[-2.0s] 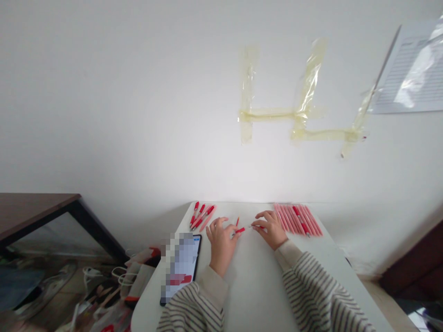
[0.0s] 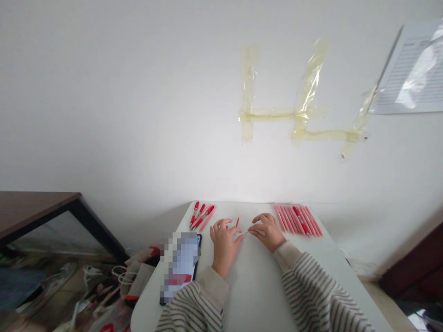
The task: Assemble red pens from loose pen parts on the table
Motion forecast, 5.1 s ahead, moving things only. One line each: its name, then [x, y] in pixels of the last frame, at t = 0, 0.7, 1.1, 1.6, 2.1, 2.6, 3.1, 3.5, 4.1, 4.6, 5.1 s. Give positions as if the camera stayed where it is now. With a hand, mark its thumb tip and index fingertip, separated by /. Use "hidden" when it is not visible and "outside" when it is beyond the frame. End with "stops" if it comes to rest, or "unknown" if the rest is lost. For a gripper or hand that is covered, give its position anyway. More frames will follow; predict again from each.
pen barrel with red grip: [228, 228] [228, 228] [227, 233] [228, 233] [228, 233] [224, 230] [239, 229] [244, 233] [245, 232] stops
left hand: [241, 236]/[241, 233] [240, 234]/[242, 233] [230, 232]/[231, 232] [230, 234]/[230, 233] [230, 234]/[230, 233] [223, 232]/[221, 231] [237, 233]/[237, 230] [243, 237]/[243, 233] [240, 234]/[242, 234] stops
right hand: [251, 231]/[248, 231] [251, 231]/[247, 227] [259, 226]/[254, 223] [259, 227]/[254, 224] [259, 227]/[254, 225] [260, 226]/[255, 224] [253, 229]/[248, 223] [251, 232]/[246, 231] [252, 231]/[248, 232] [253, 228]/[249, 231] [249, 230]/[243, 229]

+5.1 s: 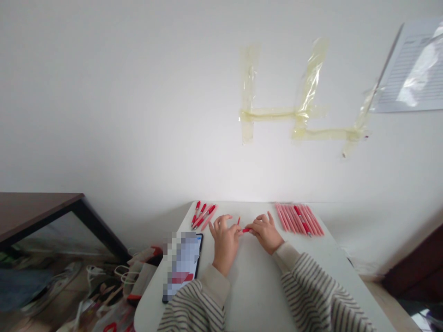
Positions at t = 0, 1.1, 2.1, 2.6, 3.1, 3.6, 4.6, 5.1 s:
left hand: [241, 232]/[242, 232] [240, 230]/[242, 230] [241, 229]/[242, 228] [241, 229]/[242, 227] [241, 230]/[242, 228] [240, 230]/[241, 227] [223, 231]/[226, 227] [226, 232]/[231, 230]
right hand: [250, 230]/[244, 229] [250, 230]/[248, 222] [251, 228]/[248, 218] [252, 228]/[248, 222] [251, 229]/[249, 221] [254, 226]/[251, 224] stops

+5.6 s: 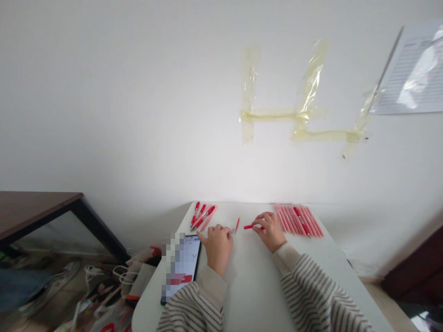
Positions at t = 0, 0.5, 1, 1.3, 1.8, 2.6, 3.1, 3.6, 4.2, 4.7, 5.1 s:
pen barrel with red grip: [248, 227] [248, 227] [246, 231] [244, 232] [242, 229] [231, 224] [225, 223] stops
left hand: [228, 235]/[232, 233] [227, 236]/[231, 235] [239, 237]/[241, 228] [241, 236]/[242, 232] [239, 232]/[240, 229] [230, 228]/[231, 223] [221, 229]/[226, 223] [223, 230]/[226, 223] stops
right hand: [254, 226]/[252, 225] [254, 226]/[252, 225] [252, 228]/[249, 227] [251, 230]/[248, 228] [252, 228]/[248, 223] [257, 222]/[253, 220] [256, 224]/[252, 220] [254, 225]/[250, 222] [247, 219]/[249, 223] [243, 219]/[246, 219] [241, 217]/[245, 218]

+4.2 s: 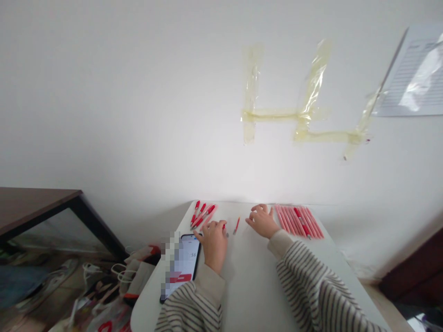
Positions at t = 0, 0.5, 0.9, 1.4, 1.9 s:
left hand: [223, 230]/[226, 223] [224, 230]/[228, 222] [225, 230]/[228, 223] [226, 228]/[227, 221] [235, 232]/[239, 225]
right hand: [247, 219]/[249, 223] [243, 219]/[246, 219] [241, 217]/[245, 218] [243, 217]/[247, 219] [268, 226]/[259, 223]

